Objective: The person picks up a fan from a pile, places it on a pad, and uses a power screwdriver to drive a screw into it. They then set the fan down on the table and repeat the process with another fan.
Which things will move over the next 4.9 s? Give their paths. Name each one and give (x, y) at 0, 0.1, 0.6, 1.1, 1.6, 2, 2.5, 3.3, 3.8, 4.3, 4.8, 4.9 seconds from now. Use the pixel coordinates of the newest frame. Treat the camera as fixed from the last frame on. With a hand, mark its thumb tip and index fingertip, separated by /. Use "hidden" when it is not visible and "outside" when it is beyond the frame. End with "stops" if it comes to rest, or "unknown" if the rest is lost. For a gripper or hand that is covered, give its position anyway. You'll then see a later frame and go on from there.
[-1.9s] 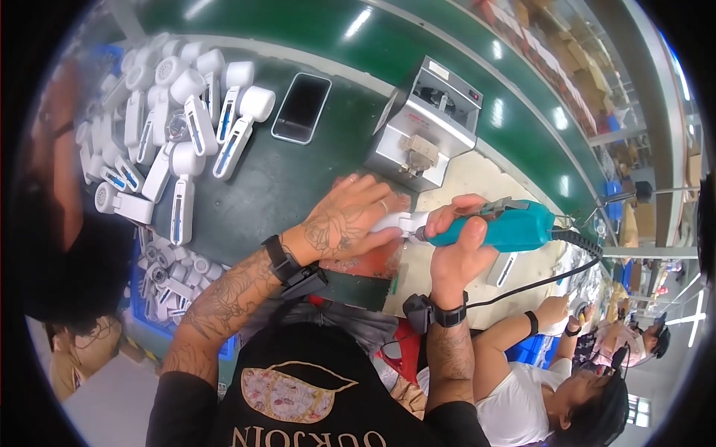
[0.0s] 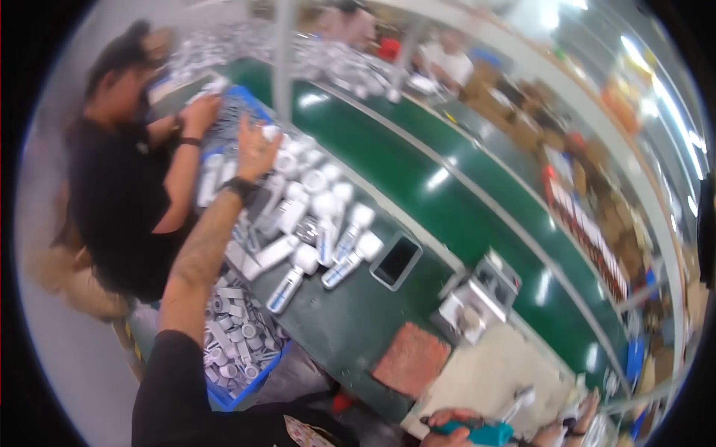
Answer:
teal power screwdriver: (479, 432) (478, 439) outside outside (527, 353) (509, 315) (508, 350) (514, 335) (511, 332) (500, 367) (497, 366) (509, 384)
white handheld fan: (517, 405) (517, 405) (517, 405) (501, 399) (435, 368) (434, 362) (435, 361) (436, 361) (434, 361) (432, 362) (434, 361) (445, 370)
left hand: (281, 137)/(266, 124) (306, 148)/(299, 130) (507, 412)/(506, 394) (494, 403)/(496, 390) (428, 371)/(438, 354) (429, 370)/(442, 350) (429, 369)/(442, 349) (429, 369)/(441, 347) (428, 366)/(440, 348) (427, 368)/(439, 349) (428, 370)/(441, 352) (427, 378)/(440, 363)
right hand: (464, 434)/(459, 412) (458, 432)/(460, 415) outside/(453, 429) outside/(489, 431) (521, 350)/(508, 329) (499, 307)/(489, 303) (496, 343)/(485, 331) (500, 325)/(489, 317) (501, 325)/(489, 319) (490, 363)/(478, 350) (485, 364)/(476, 357) (503, 381)/(491, 365)

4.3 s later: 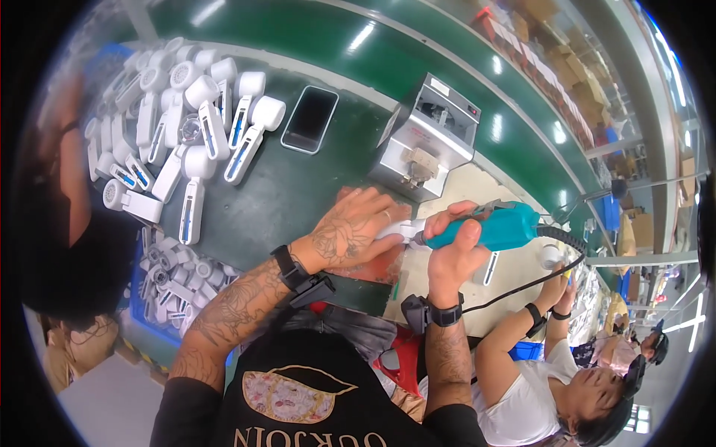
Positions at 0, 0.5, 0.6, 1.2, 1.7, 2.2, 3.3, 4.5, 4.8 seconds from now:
teal power screwdriver: (490, 228) (485, 225) (506, 249) (490, 307) (487, 323) (480, 342) (514, 183) (485, 210) (484, 204)
white handheld fan: (398, 231) (400, 230) (417, 240) (118, 141) hidden hidden hidden hidden hidden
white handheld fan: (490, 266) (490, 266) (490, 266) (490, 266) (490, 266) (490, 266) (404, 237) stops
left hand: (395, 241)/(404, 212) (397, 242)/(406, 216) (399, 253)/(409, 230) (117, 155)/(114, 146) (126, 65)/(118, 67) (477, 251)/(476, 228) (395, 244)/(402, 217) stops
right hand: (476, 225)/(455, 207) (469, 225)/(454, 216) (498, 246)/(476, 225) (491, 318)/(469, 277) (479, 332)/(459, 292) (459, 355)/(448, 313) (498, 176)/(475, 156) (466, 201)/(448, 198) (465, 197)/(447, 193)

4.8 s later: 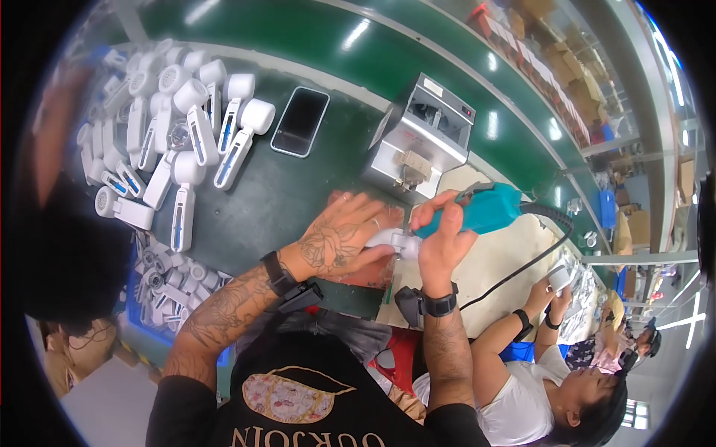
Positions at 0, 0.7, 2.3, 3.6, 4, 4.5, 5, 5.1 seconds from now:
teal power screwdriver: (475, 212) (483, 185) (454, 323) (475, 355) (500, 317) (479, 160) (491, 216) (485, 219)
white handheld fan: (390, 241) (388, 240) (131, 107) hidden hidden hidden hidden hidden
white handheld fan: hidden hidden (483, 266) (494, 236) (420, 249) (382, 241) (394, 240) (391, 240)
left hand: (387, 251)/(393, 223) (380, 247)/(393, 216) (131, 113)/(137, 100) (487, 247)/(478, 231) (400, 250)/(401, 236) (384, 249)/(396, 223) stops
right hand: (456, 206)/(438, 201) (468, 176)/(448, 170) (489, 339)/(471, 299) (457, 368)/(445, 328) (488, 328)/(464, 284) (463, 147)/(445, 142) (473, 206)/(452, 190) (467, 210)/(446, 192)

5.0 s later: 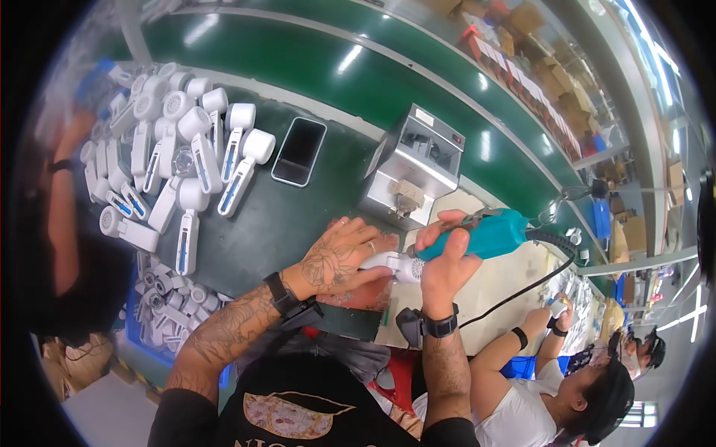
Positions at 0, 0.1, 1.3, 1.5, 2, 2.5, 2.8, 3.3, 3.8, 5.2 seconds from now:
teal power screwdriver: (479, 238) (474, 241) (485, 234) (485, 196) (462, 195) (474, 266) (470, 264) (508, 291) (502, 293) (472, 239)
white handheld fan: (389, 264) (386, 264) (392, 270) (389, 263) (384, 265) (384, 261) (380, 260) (388, 292) (136, 121) hidden
left hand: (384, 275)/(390, 246) (383, 274)/(389, 246) (385, 276)/(386, 249) (381, 268)/(392, 241) (377, 273)/(388, 245) (379, 272)/(389, 244) (377, 272)/(390, 242) (379, 288)/(390, 269) (147, 140)/(152, 126) (314, 222)/(310, 205)
right hand: (462, 230)/(442, 215) (456, 234)/(437, 217) (475, 224)/(457, 213) (468, 184)/(450, 178) (443, 187)/(429, 187) (458, 270)/(439, 244) (448, 266)/(433, 254) (506, 287)/(487, 263) (493, 289)/(479, 279) (453, 228)/(467, 211)

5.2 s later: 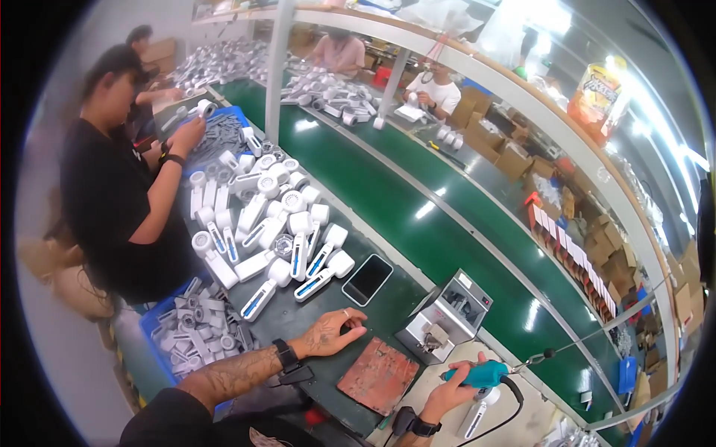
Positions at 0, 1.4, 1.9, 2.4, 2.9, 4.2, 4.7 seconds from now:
teal power screwdriver: (478, 375) (476, 381) (476, 385) (470, 381) (469, 379) outside (500, 371)
white handheld fan: (475, 413) (475, 413) (475, 413) (475, 413) (475, 413) (475, 400) (410, 379)
left hand: (362, 331)/(363, 318) (363, 333)/(366, 322) (360, 335)/(363, 324) (358, 331)/(362, 323) (356, 331)/(359, 322) (458, 407)/(460, 397) (398, 388)/(408, 370)
right hand: (464, 364)/(480, 354) (465, 368)/(489, 361) (465, 371)/(481, 364) (458, 367)/(473, 361) (454, 368)/(469, 358) (482, 444)/(490, 429) (496, 367)/(482, 349)

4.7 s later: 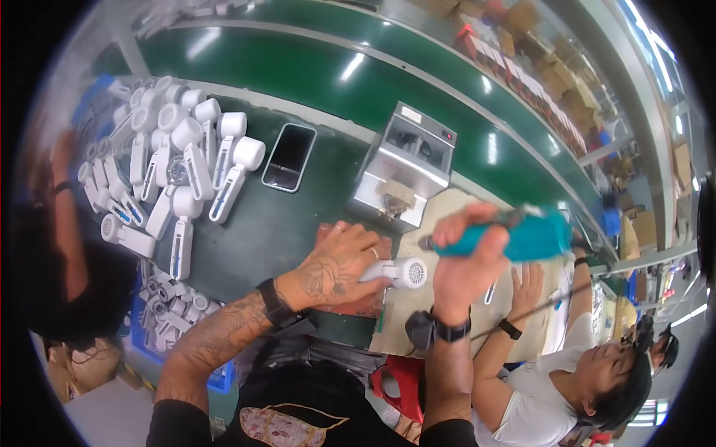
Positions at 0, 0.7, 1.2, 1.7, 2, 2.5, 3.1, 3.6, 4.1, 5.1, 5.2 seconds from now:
teal power screwdriver: (509, 238) (477, 227) (463, 232) (480, 200) (461, 186) (477, 261) (456, 258) (525, 245) (474, 243) (482, 357) (488, 346)
white handheld fan: (388, 272) (387, 265) (384, 265) (385, 266) (384, 267) (381, 264) (378, 265) (380, 276) (96, 139) hidden hidden
white handheld fan: (491, 289) (491, 289) (491, 289) (491, 289) (491, 289) (491, 289) (491, 289) (491, 289) (491, 289) (494, 256) (489, 265)
left hand: (380, 281)/(383, 253) (383, 278)/(386, 246) (383, 278)/(384, 247) (382, 279)/(385, 246) (370, 281)/(385, 246) (377, 275)/(384, 244) (379, 276)/(386, 248) (364, 278)/(370, 251) (99, 136)/(105, 133) (490, 268)/(480, 256) (483, 270)/(474, 257)
right hand: (504, 235)/(472, 208) (463, 220)/(439, 207) (442, 225)/(427, 221) (451, 185)/(433, 184) (441, 177)/(426, 175) (460, 259)/(439, 237) (437, 263)/(425, 251) (527, 229)/(513, 218) (467, 235)/(467, 221) (458, 350)/(469, 325) (465, 342)/(472, 317)

